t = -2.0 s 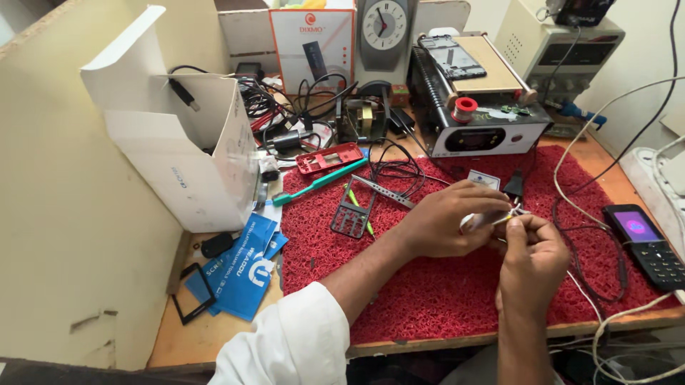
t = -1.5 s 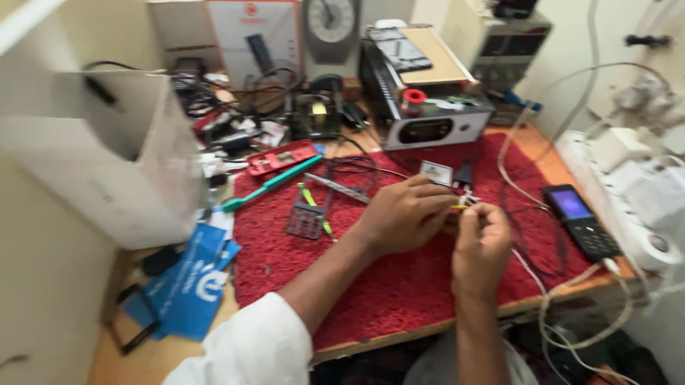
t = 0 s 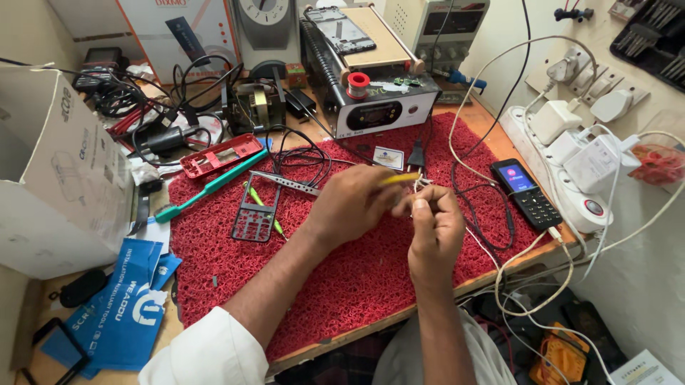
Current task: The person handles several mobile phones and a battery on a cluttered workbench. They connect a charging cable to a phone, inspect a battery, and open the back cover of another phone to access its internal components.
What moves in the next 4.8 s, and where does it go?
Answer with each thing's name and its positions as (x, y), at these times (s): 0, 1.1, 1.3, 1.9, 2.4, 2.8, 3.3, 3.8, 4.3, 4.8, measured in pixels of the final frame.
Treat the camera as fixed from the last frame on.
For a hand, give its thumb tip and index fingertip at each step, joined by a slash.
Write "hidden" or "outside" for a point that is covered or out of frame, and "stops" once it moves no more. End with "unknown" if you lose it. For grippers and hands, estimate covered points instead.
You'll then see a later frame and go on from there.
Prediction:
flat phone battery with yellow edge: (398, 181) (391, 187) (395, 192) (396, 192) (383, 194) (380, 193) (378, 195) (381, 194) (370, 195) (372, 217)
thin white knotted wire: (473, 235) (481, 239) (478, 237) (479, 238) (475, 233) (474, 237) (469, 237) (471, 235) (456, 222) (440, 205)
left hand: (394, 190)/(393, 175) (381, 169)/(387, 164) (385, 172)/(391, 169) (387, 179)/(389, 167) (369, 174)/(374, 167) (367, 177)/(370, 169) (369, 182)/(361, 178) (368, 172)/(364, 164) (104, 12)/(93, 8) (121, 75)/(100, 71)
right hand: (417, 201)/(414, 199) (417, 192)/(421, 196) (406, 196)/(421, 179) (407, 196)/(415, 188) (393, 201)/(406, 195) (396, 200)/(407, 194) (393, 201)/(405, 195) (396, 195)/(407, 190) (393, 204)/(402, 205) (391, 223)/(401, 216)

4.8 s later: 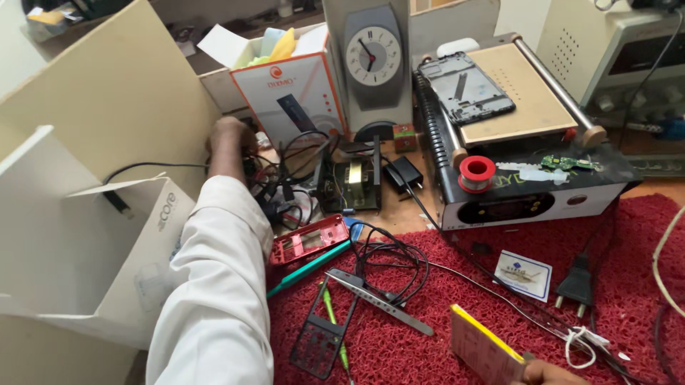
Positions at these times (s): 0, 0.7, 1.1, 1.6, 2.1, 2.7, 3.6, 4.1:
flat phone battery with yellow edge: (485, 346) (489, 337) (496, 329) stops
dark grey keypad phone: hidden (191, 77) (435, 288) (488, 381) outside outside (641, 350) (651, 360)
black Jio keypad phone with red band: hidden (179, 85) (389, 333) (451, 362) outside outside stops
thin white knotted wire: (610, 364) outside outside outside outside outside hidden hidden
left hand: (251, 147)/(238, 143) (189, 70)/(190, 70) (395, 284)/(421, 283) (461, 378)/(466, 366) outside/(355, 369) outside outside/(626, 288) outside/(623, 289)
right hand: (515, 364)/(533, 359) (517, 360)/(549, 335) (556, 375)/(580, 382) outside/(498, 345) outside/(540, 368) outside (657, 372)/(629, 351) (660, 380)/(640, 366)

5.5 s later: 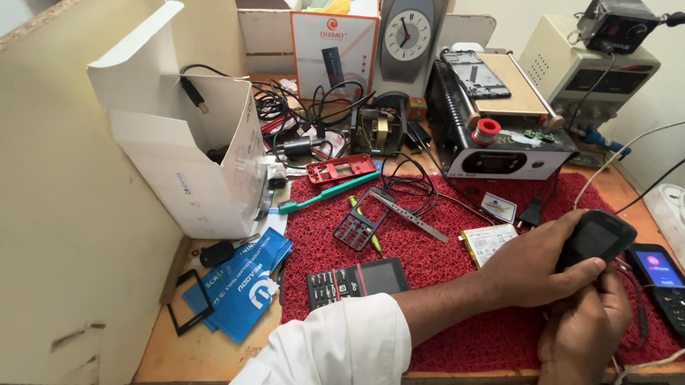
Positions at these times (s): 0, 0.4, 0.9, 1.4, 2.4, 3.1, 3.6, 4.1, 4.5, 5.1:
dark grey keypad phone: (590, 247) (590, 244) (590, 247) (587, 246) (591, 246) (580, 251) (582, 252) (529, 233) (554, 241) (573, 252)
left hand: (599, 268)/(585, 213) (603, 270)/(581, 213) (601, 270)/(582, 210) (601, 269)/(584, 211) (609, 271)/(589, 220) (590, 264)/(569, 227) (598, 276)/(569, 237) (517, 211)/(556, 213) (561, 230)/(575, 214) (599, 275)/(595, 222)
right hand: (585, 266)/(576, 255) (585, 265)/(572, 265) (584, 267)/(567, 266) (582, 267)/(568, 272) (584, 270)/(575, 262) (574, 256)/(564, 254) (571, 261)/(562, 261) (564, 280)/(559, 280) (560, 281)/(569, 253) (543, 292)/(587, 250)

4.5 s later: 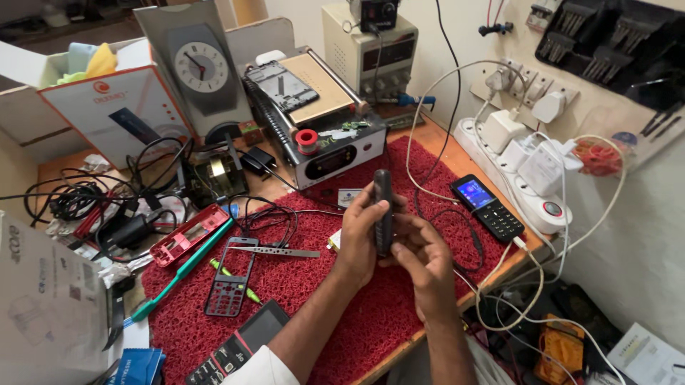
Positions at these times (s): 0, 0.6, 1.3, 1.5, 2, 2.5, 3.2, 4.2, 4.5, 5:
dark grey keypad phone: (382, 213) (399, 215) (402, 218) (401, 215) (400, 219) (395, 213) (399, 226) (379, 229) (377, 227) (391, 235)
thin white knotted wire: (461, 277) (467, 281) (464, 279) (463, 278) hidden hidden (454, 277) (470, 272) (467, 268) (435, 237)
left hand: (380, 204)/(389, 182) (417, 228)/(400, 186) (416, 228)/(395, 180) (414, 231)/(393, 181) (413, 241)/(389, 191) (402, 234)/(395, 209) (420, 244)/(402, 194) (387, 214)/(400, 210) (397, 224)/(402, 213) (407, 228)/(398, 208)
right hand: (398, 244)/(396, 216) (393, 257)/(409, 206) (388, 258)/(408, 204) (388, 258)/(409, 207) (386, 253)/(398, 220) (378, 241)/(391, 213) (386, 266)/(407, 216) (380, 264)/(395, 238) (378, 259)/(398, 246) (467, 220)/(480, 207)

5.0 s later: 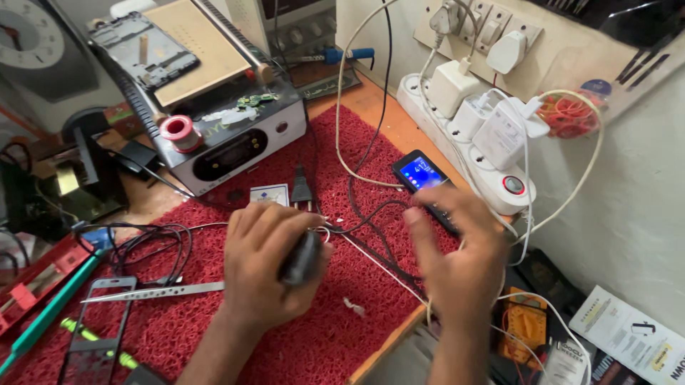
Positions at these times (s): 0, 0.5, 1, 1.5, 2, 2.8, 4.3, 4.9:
black keypad phone with lit screen: (430, 187) (439, 178) (369, 198) (360, 200) (335, 202) (312, 192) (316, 189) (301, 187)
dark grey keypad phone: (301, 258) (282, 217) (261, 210) (257, 213) (205, 244) stops
white charging cable: (430, 312) (431, 300) (353, 311) (345, 313) (349, 323) (330, 306) (349, 300) (322, 302)
left hand: (324, 242)/(311, 215) (310, 217)/(267, 205) (289, 206)/(243, 202) (284, 199)/(238, 193) (298, 225)/(319, 192) (289, 200)/(300, 188) (300, 207)/(312, 187) (279, 201)/(296, 189)
right hand: (405, 217)/(420, 199) (421, 201)/(463, 156) (360, 230)/(412, 174) (350, 234)/(403, 176) (325, 229)/(372, 176) (338, 244)/(363, 183) (380, 237)/(385, 234) (383, 252)/(384, 241)

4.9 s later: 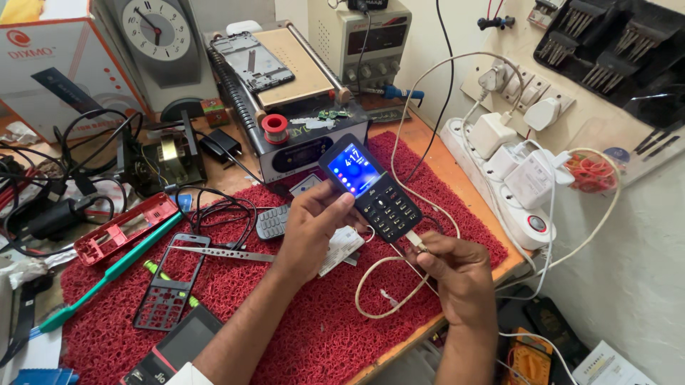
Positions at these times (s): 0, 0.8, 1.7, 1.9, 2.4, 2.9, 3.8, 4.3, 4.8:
black keypad phone with lit screen: (370, 189) (378, 198) (374, 194) (375, 195) (398, 229) stops
white charging cable: (358, 296) (343, 290) (335, 289) (335, 289) (321, 316) stops
left hand: (349, 197)/(363, 191) (354, 204)/(369, 196) (363, 207)/(372, 185) (366, 211)/(373, 184) (384, 239)/(397, 215) (386, 242)/(397, 220) (389, 244)/(398, 218) (388, 244)/(398, 220) (388, 242)/(397, 214)
right hand: (422, 260)/(425, 251) (420, 281)/(422, 273) (400, 255)/(395, 255) (398, 255)/(394, 255) (402, 250)/(391, 217) (400, 249)/(390, 219) (402, 247)/(391, 221) (403, 247)/(393, 223) (417, 247)/(397, 216)

